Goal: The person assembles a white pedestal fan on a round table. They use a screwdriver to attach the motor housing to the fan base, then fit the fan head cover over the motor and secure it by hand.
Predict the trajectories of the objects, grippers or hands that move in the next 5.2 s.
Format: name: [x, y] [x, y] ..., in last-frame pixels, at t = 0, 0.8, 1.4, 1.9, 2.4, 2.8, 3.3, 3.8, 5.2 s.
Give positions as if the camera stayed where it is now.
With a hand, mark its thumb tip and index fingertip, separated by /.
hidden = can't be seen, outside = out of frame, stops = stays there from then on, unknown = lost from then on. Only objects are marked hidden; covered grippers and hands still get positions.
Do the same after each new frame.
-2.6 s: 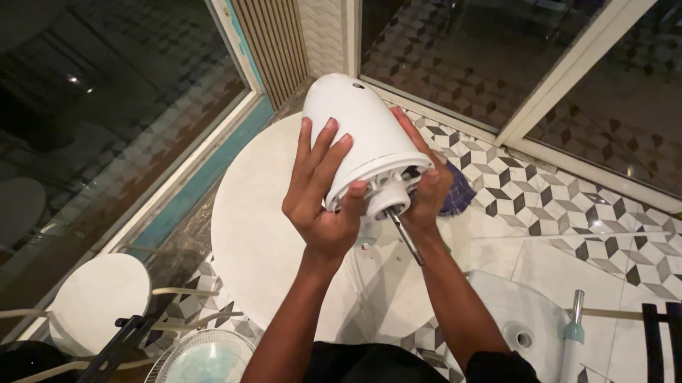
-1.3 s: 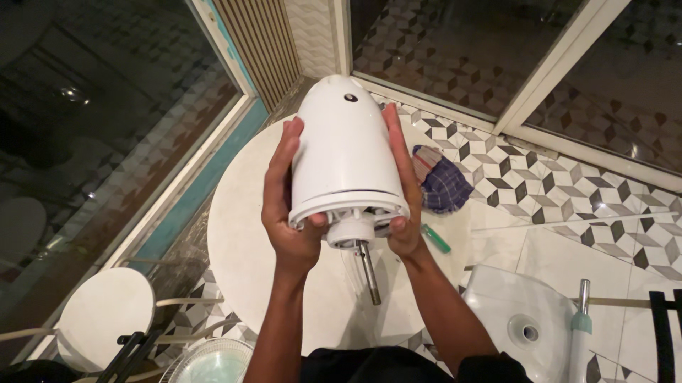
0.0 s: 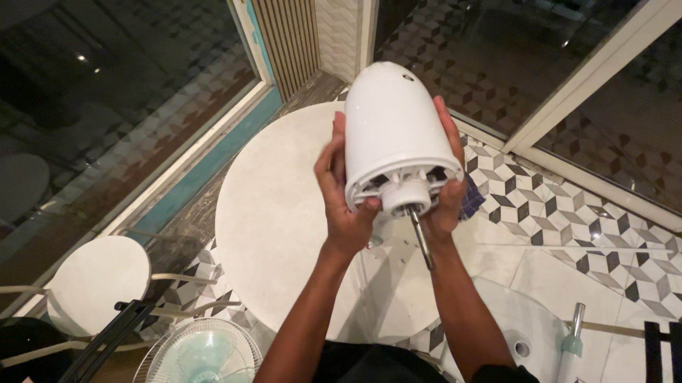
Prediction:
white fan motor head with cover: [397, 138] [402, 146] [406, 140] [420, 146] [424, 154] [422, 154] [425, 152] [426, 152] [431, 144]
left hand: [375, 203]/[338, 133] [387, 220]/[342, 150] [383, 217]/[346, 156] [377, 216]/[373, 168] [393, 211]/[407, 160] [393, 209]/[405, 163] [384, 199]/[394, 146] [398, 201]/[404, 158] [407, 188]/[405, 140]
right hand: [457, 183]/[440, 108] [464, 196]/[455, 129] [473, 191]/[460, 127] [478, 194]/[462, 131] [494, 205]/[479, 138] [511, 213]/[485, 136] [501, 203]/[477, 126] [507, 200]/[474, 126] [485, 187]/[478, 121]

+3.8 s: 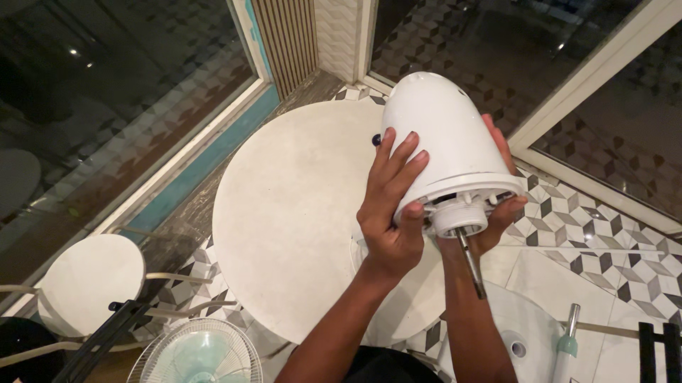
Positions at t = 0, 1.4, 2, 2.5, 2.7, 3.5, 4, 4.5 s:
white fan motor head with cover: [445, 154] [450, 146] [440, 147] [447, 155] [442, 156] [414, 152] [408, 151] [395, 158]
left hand: [419, 204]/[423, 160] [427, 191]/[424, 142] [414, 202]/[410, 116] [419, 217]/[421, 131] [415, 220]/[414, 137] [379, 192]/[391, 135] [411, 181]/[400, 139] [388, 185]/[380, 150]
right hand: [529, 203]/[491, 128] [506, 190]/[494, 124] [504, 195]/[486, 127] [532, 221]/[505, 110] [519, 216]/[486, 122] [451, 210]/[457, 120] [477, 218]/[452, 118] [457, 207]/[428, 129]

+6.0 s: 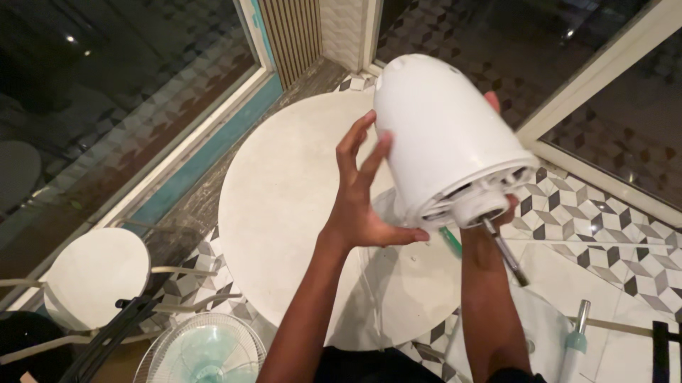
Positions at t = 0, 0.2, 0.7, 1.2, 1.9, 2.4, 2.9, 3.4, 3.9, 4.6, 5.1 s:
white fan motor head with cover: [450, 144] [452, 150] [447, 154] [411, 152] [411, 155] [409, 160] [404, 162] [395, 166] [390, 174] [393, 142] [399, 142]
left hand: [429, 240]/[390, 138] [438, 252]/[395, 144] [421, 237]/[426, 142] [418, 234]/[436, 107] [424, 229]/[465, 111] [387, 235]/[457, 114] [386, 241]/[444, 127] [391, 243]/[436, 130] [396, 258]/[438, 137] [414, 226]/[403, 122] [413, 220]/[392, 123]
right hand: [507, 202]/[490, 99] [505, 198]/[497, 101] [485, 199]/[504, 114] [425, 244]/[488, 134] [429, 246]/[492, 131] [411, 253]/[498, 125] [397, 260]/[488, 129] [401, 261]/[486, 123] [396, 260]/[473, 140] [393, 225]/[480, 127] [407, 216]/[469, 123]

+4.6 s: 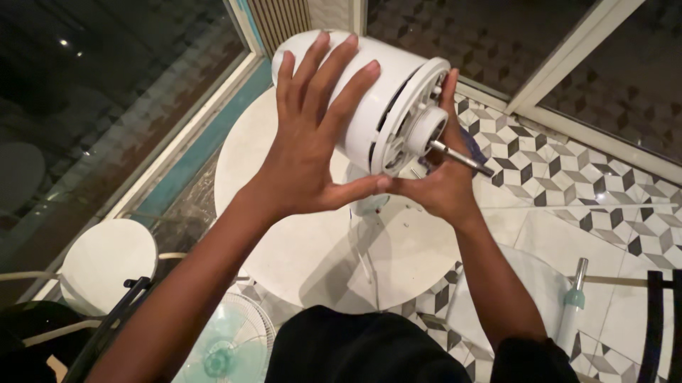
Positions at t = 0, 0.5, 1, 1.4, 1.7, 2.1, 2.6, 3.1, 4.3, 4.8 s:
white fan motor head with cover: [368, 98] [375, 99] [369, 95] [369, 95] [372, 95] [374, 94] [402, 94] [419, 93] [434, 96] [432, 93]
left hand: [393, 181]/[371, 71] [393, 177]/[360, 73] [391, 167]/[356, 64] [389, 162]/[348, 68] [391, 160]/[352, 68] [388, 167]/[371, 73] [392, 173]/[386, 87] [410, 152]/[397, 100] [422, 149]/[423, 105] [424, 148]/[421, 103]
right hand: [375, 185]/[458, 78] [391, 178]/[449, 77] [388, 178]/[408, 103] [379, 175]/[413, 102] [381, 175]/[423, 97] [436, 168]/[423, 110] [462, 127]/[443, 53] [450, 133]/[445, 56] [438, 156]/[443, 75] [439, 151]/[442, 69]

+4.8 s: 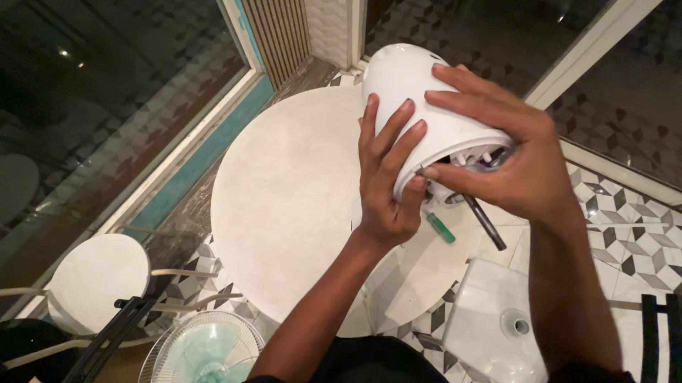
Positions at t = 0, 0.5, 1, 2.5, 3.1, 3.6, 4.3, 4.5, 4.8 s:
white fan motor head with cover: [429, 122] [421, 136] [383, 118] [364, 115] [351, 111] [346, 110] [357, 106] [365, 105] [384, 115]
left hand: [421, 174]/[418, 132] [449, 196]/[401, 141] [408, 152]/[412, 109] [402, 152]/[402, 103] [386, 135]/[378, 87] [381, 133]/[374, 87] [377, 131]/[345, 69] [362, 124]/[347, 77] [351, 144]/[334, 93]
right hand: [437, 177]/[438, 100] [479, 175]/[461, 103] [450, 156]/[424, 97] [406, 146]/[407, 106] [398, 191]/[389, 145] [379, 172]/[373, 135] [387, 170]/[404, 121] [390, 177]/[425, 106] [404, 192]/[441, 86]

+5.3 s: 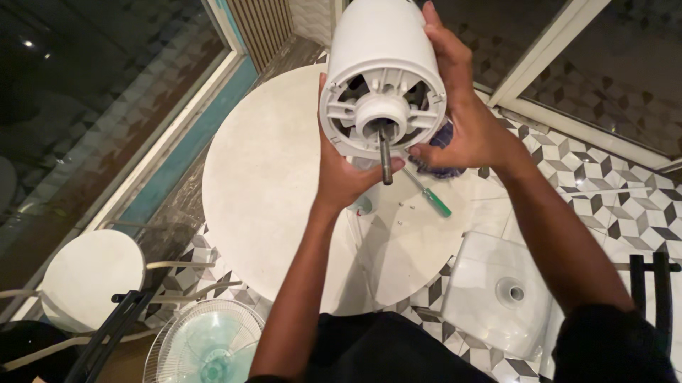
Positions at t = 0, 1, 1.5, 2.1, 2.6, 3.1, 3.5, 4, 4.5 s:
white fan motor head with cover: [382, 80] [382, 80] [387, 85] [387, 87] [386, 100] [371, 78] [365, 84] [336, 94] [306, 132]
left hand: [398, 165]/[328, 83] [403, 157]/[381, 116] [398, 168]/[376, 120] [395, 169]/[379, 121] [394, 188]/[317, 91] [389, 143]/[311, 74] [395, 151]/[365, 66] [373, 138]/[312, 62] [350, 172]/[248, 121]
right hand: [409, 154]/[436, 30] [414, 162]/[439, 35] [414, 169]/[434, 33] [420, 169]/[420, 35] [410, 178]/[420, 48] [362, 193]/[388, 123] [337, 186]/[351, 148] [336, 170]/[347, 143] [339, 208]/[359, 163]

